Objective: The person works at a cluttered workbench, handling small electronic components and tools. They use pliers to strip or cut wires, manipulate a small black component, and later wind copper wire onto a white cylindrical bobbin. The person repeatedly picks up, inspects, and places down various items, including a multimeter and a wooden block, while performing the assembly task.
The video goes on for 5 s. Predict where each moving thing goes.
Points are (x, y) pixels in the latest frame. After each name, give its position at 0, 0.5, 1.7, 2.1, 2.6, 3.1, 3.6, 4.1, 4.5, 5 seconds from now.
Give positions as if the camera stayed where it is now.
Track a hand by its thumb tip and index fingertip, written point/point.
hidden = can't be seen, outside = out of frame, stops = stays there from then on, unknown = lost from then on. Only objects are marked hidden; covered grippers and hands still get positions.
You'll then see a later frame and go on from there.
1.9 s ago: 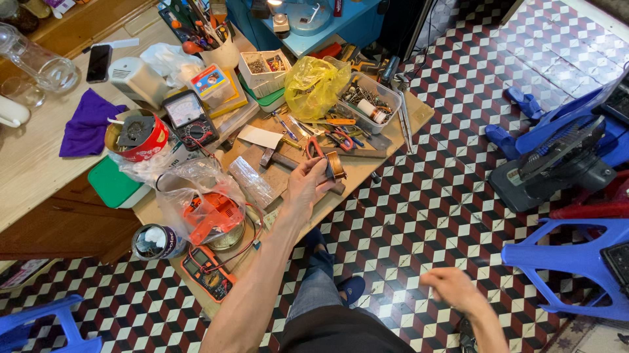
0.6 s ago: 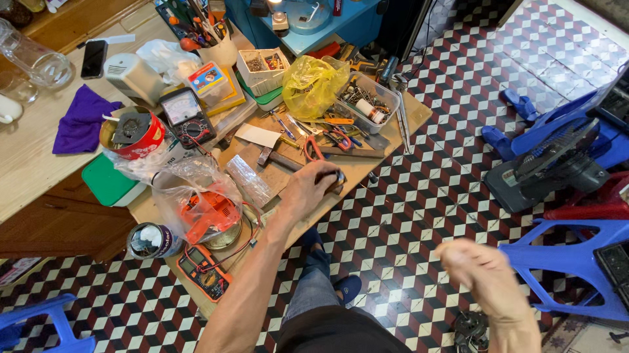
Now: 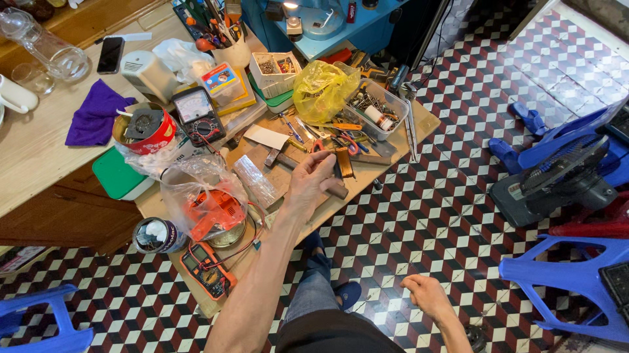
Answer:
black bobbin wound with copper wire: (343, 163) (351, 174) (333, 204) (369, 177) (374, 179) (345, 164) (333, 225) (336, 174) (345, 200) (319, 163)
thin copper wire strand: hidden hidden hidden hidden (375, 208) (375, 251) (457, 201) (411, 193) (368, 186) (366, 263)
left hand: (330, 157)/(333, 153) (340, 169)/(340, 162) (321, 188)/(329, 186) (356, 166)/(362, 161) (363, 174)/(362, 166) (332, 159)/(334, 153) (328, 212)/(338, 207) (322, 171)/(324, 165) (340, 194)/(342, 184) (311, 165)/(309, 160)
right hand: (403, 279)/(401, 281) (350, 204)/(346, 195) (446, 234)/(437, 238) (402, 266)/(409, 257) (377, 213)/(369, 213) (382, 252)/(379, 255) (479, 195)/(470, 198) (371, 225)/(381, 199) (383, 187)/(373, 191) (381, 260)/(373, 267)

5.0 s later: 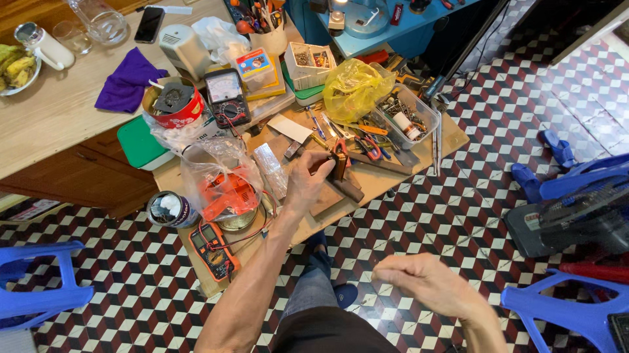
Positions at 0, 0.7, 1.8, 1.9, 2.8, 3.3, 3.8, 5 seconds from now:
black bobbin wound with copper wire: (339, 164) (325, 158) (316, 135) (315, 140) (300, 138) (304, 135) (289, 136) (277, 181)
left hand: (332, 164)/(330, 159) (311, 153)/(316, 149) (306, 128)/(308, 130) (311, 132)/(309, 132) (287, 134)/(300, 135) (291, 127)/(296, 128) (283, 137)/(286, 134) (272, 183)/(275, 179)
right hand: (389, 273)/(379, 277) (399, 267)/(394, 270) (362, 213)/(362, 220) (367, 214)/(361, 220) (424, 206)/(417, 211) (394, 246)/(388, 254) (393, 243)/(387, 249) (426, 241)/(431, 224)

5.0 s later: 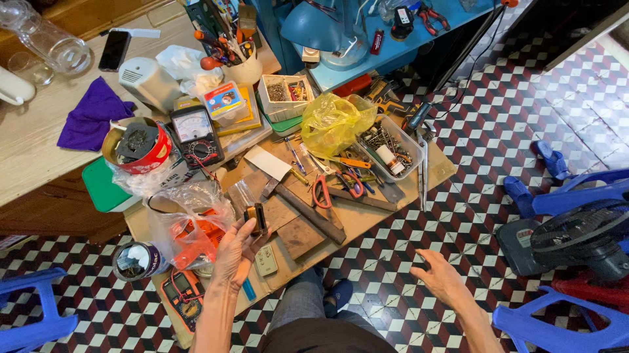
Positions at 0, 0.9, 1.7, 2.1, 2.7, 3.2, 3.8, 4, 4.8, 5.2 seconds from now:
black bobbin wound with copper wire: (255, 219) (289, 225) (309, 173) (302, 171) (303, 163) (301, 160) (299, 161) (301, 162) (295, 165) (296, 165)
thin copper wire strand: hidden hidden (327, 179) (318, 175) (326, 165) (327, 162) (324, 162) (322, 162) (321, 171) (320, 171)
left hand: (249, 222)/(253, 215) (286, 231)/(285, 229) (305, 184)/(311, 177) (298, 181)/(304, 174) (298, 174)/(311, 167) (299, 171)/(311, 163) (297, 171)/(308, 163) (298, 172)/(307, 164) (300, 173)/(299, 168) (301, 174)/(300, 168)
right hand: (414, 271)/(419, 251) (405, 151)/(408, 152) (337, 167)/(336, 170) (328, 166)/(326, 163) (333, 159)/(332, 160) (338, 155)/(332, 150) (339, 158)/(332, 157) (334, 158)/(329, 155) (329, 172)/(326, 173) (326, 171)/(323, 173)

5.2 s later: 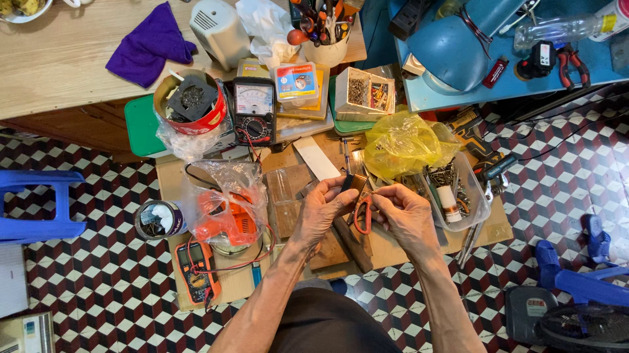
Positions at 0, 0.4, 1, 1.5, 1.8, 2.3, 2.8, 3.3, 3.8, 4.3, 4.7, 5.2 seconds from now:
black bobbin wound with copper wire: (353, 186) (352, 182) (352, 184) (300, 197) (313, 216) (308, 214) stops
thin copper wire strand: (371, 193) (367, 188) (368, 187) (377, 205) (383, 226) (385, 231) (376, 227) (378, 210) (378, 208) (369, 211) (361, 223) (370, 216)
left hand: (351, 192)/(348, 179) (350, 190)/(346, 174) (352, 191)/(344, 180) (300, 199)/(296, 190) (318, 214)/(310, 207) (313, 209)/(305, 204) (308, 211)/(293, 201) (358, 207)/(369, 202) (359, 214)/(363, 197) (360, 207)/(365, 197) (346, 220)/(351, 231) (351, 201)/(360, 211)
right hand: (377, 196)/(373, 196) (376, 192)/(366, 184) (375, 192)/(369, 185) (393, 208)/(392, 202) (402, 232)/(399, 226) (398, 239)/(395, 233) (387, 233)/(384, 226) (395, 212)/(399, 193) (395, 213)/(397, 196) (375, 223)/(374, 214) (377, 226)/(370, 213) (391, 220)/(382, 212)

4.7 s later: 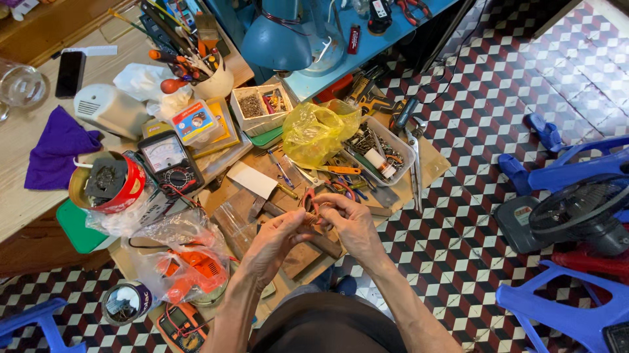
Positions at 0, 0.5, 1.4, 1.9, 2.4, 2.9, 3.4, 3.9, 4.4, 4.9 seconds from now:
thin copper wire strand: (312, 214) (315, 204) (304, 193) (318, 175) (304, 157) stops
left hand: (297, 218)/(309, 225) (293, 199)/(306, 204) (289, 189)/(305, 189) (309, 174)/(314, 171) (302, 164)/(306, 162) (300, 161)/(300, 157) (297, 166)/(300, 163) (296, 165)/(297, 163) (305, 164)/(311, 165) (304, 160)/(302, 156)
right hand: (324, 209)/(315, 202) (335, 199)/(325, 195) (317, 196)/(318, 210) (321, 178)/(326, 188) (306, 156)/(306, 157) (309, 160)/(313, 159) (311, 156)/(310, 146) (316, 159)/(315, 159) (315, 153)/(313, 157) (313, 159)/(313, 160)

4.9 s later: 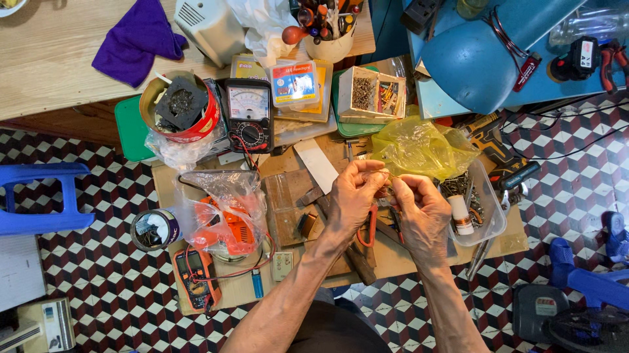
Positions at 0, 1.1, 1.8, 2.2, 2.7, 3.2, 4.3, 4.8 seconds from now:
thin copper wire strand: (387, 175) (390, 186) (397, 190) (396, 192) (387, 187) (384, 197) (371, 195) (366, 179)
left hand: (383, 175)/(380, 166) (375, 187)/(386, 184) (385, 195)/(385, 191) (386, 197)/(384, 192) (379, 191)/(373, 188) (379, 204)/(373, 197) (359, 177)/(355, 176) (361, 178)/(360, 177)
right hand: (397, 183)/(394, 181) (402, 196)/(399, 185) (407, 186)/(404, 187) (409, 187)/(401, 185) (398, 193)/(395, 189) (393, 200)/(393, 197) (382, 226)/(382, 218) (379, 300)/(376, 288)

